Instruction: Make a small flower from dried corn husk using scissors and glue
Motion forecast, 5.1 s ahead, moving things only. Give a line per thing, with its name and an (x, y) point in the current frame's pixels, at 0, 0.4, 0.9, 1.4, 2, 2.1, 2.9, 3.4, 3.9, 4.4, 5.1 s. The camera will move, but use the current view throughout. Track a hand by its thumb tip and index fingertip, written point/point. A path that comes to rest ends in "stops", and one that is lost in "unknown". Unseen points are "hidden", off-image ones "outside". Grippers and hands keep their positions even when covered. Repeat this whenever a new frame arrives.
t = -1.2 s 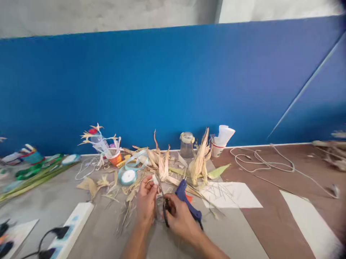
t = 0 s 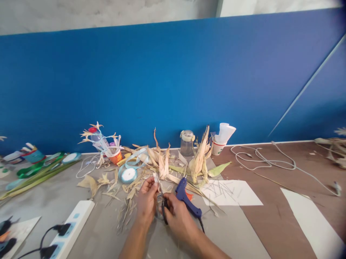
black-handled scissors: (163, 199) (163, 200) (164, 200) (172, 197) (162, 204) stops
left hand: (158, 182)/(155, 179) (158, 182)/(155, 181) (158, 182)/(155, 181) (158, 182)/(155, 181) (156, 181)/(154, 186) (156, 181)/(154, 185) (154, 182)/(155, 187) (154, 182)/(154, 186) stops
right hand: (163, 208)/(159, 199) (163, 208)/(158, 199) (164, 207)/(158, 200) (165, 197)/(167, 190) (162, 213)/(158, 202) (162, 214)/(157, 203) (164, 213)/(159, 202) stops

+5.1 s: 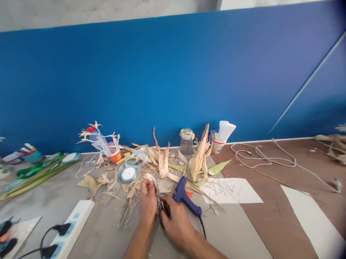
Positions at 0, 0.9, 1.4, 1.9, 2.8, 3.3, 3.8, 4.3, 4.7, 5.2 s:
black-handled scissors: (161, 202) (161, 203) (161, 204) (164, 201) (164, 200) (164, 200) (169, 201) (163, 202) stops
small pale corn husk piece: (149, 177) (149, 177) (148, 177) (151, 177) (157, 176) (156, 176) (154, 177) stops
right hand: (165, 213)/(159, 201) (164, 211)/(157, 202) (161, 211)/(158, 204) (163, 206)/(160, 201) (163, 206)/(159, 199) (163, 206)/(159, 199) (162, 200)/(166, 191) (162, 200)/(164, 194) (162, 209)/(159, 200) (167, 211)/(161, 200)

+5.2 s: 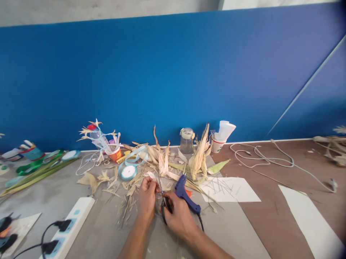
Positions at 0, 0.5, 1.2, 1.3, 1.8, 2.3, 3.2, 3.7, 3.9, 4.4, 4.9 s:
black-handled scissors: (164, 199) (164, 199) (164, 199) (164, 199) (174, 181) (167, 163) (175, 161) stops
small pale corn husk piece: (152, 176) (152, 176) (152, 175) (152, 175) (150, 177) (147, 177) (153, 177) (159, 178) (159, 175) (183, 170) (176, 181)
left hand: (156, 180)/(155, 182) (156, 179)/(155, 182) (156, 178)/(155, 182) (156, 178)/(155, 182) (155, 178)/(151, 181) (154, 179)/(151, 181) (157, 178)/(151, 172) (161, 180)/(161, 181) (159, 179)/(159, 182) (166, 184)/(166, 187) (154, 189)/(159, 190)
right hand: (166, 208)/(161, 198) (166, 208)/(161, 199) (166, 207)/(161, 199) (165, 206)/(160, 199) (175, 182)/(172, 179) (171, 162)/(169, 157) (169, 160)/(166, 160) (160, 171)/(161, 174) (161, 170)/(161, 173) (181, 170)/(185, 177) (175, 179)/(180, 187)

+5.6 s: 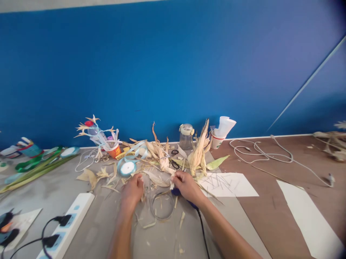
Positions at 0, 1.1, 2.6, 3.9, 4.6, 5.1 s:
small pale corn husk piece: (172, 183) (174, 183) (165, 178) (164, 178) (156, 177) (156, 175)
left hand: (141, 181)/(143, 177) (144, 181)/(146, 183) (166, 180)/(165, 184) (167, 180)/(165, 184) (157, 176)/(156, 179) (158, 176)/(156, 177)
right hand: (173, 178)/(177, 185) (174, 177)/(178, 184) (204, 180)/(202, 181) (205, 184)/(204, 185) (163, 182)/(159, 181) (160, 181)/(159, 184)

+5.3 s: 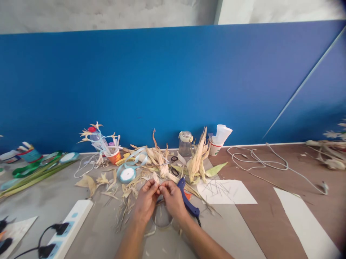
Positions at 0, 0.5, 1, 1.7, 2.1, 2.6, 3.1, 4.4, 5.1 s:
small pale corn husk piece: (156, 178) (157, 181) (148, 180) (145, 179) (140, 178) (143, 178) (152, 182) (158, 190) (160, 185)
dried corn husk bundle with curled tip: (163, 163) (163, 163) (163, 163) (163, 163) (159, 156) (163, 158) (168, 166) stops
yellow-green husk strip: hidden hidden hidden hidden hidden hidden (164, 176) (163, 183) (163, 183)
left hand: (160, 183)/(157, 182) (161, 183)/(157, 187) (153, 180)/(152, 182) (150, 179)/(147, 183) (146, 179)/(142, 182) (148, 179)/(145, 182) (154, 181)/(153, 183) (159, 191)/(159, 191) (158, 182)/(159, 180)
right hand: (161, 186)/(160, 189) (161, 186)/(160, 190) (166, 185)/(165, 183) (172, 170)/(169, 172) (156, 167)/(155, 168) (169, 144)/(166, 144) (171, 168)/(171, 171) (178, 219)/(177, 224) (166, 188)/(164, 191)

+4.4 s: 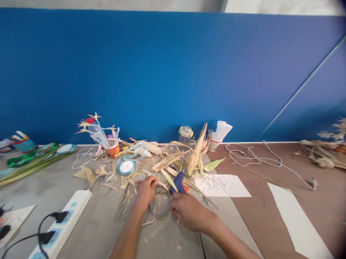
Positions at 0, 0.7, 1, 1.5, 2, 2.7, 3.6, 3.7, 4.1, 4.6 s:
small pale corn husk piece: (157, 183) (159, 178) (157, 179) (158, 177) (160, 178) (165, 177) (164, 172) (163, 172) (162, 172) (164, 177)
left hand: (158, 183)/(158, 184) (158, 175)/(159, 172) (151, 171)/(152, 171) (152, 172)/(152, 171) (157, 173)/(157, 174) (168, 184)/(169, 192) (162, 176)/(165, 182) (159, 174)/(161, 176) (158, 174)/(159, 171) (167, 182)/(158, 164)
right hand: (177, 209)/(174, 214) (165, 181)/(162, 183) (163, 184)/(162, 187) (162, 180)/(157, 174) (163, 175)/(161, 179) (166, 170)/(166, 173) (163, 174)/(166, 177) (163, 173)/(166, 176) (162, 173)/(164, 177) (163, 177)/(164, 179)

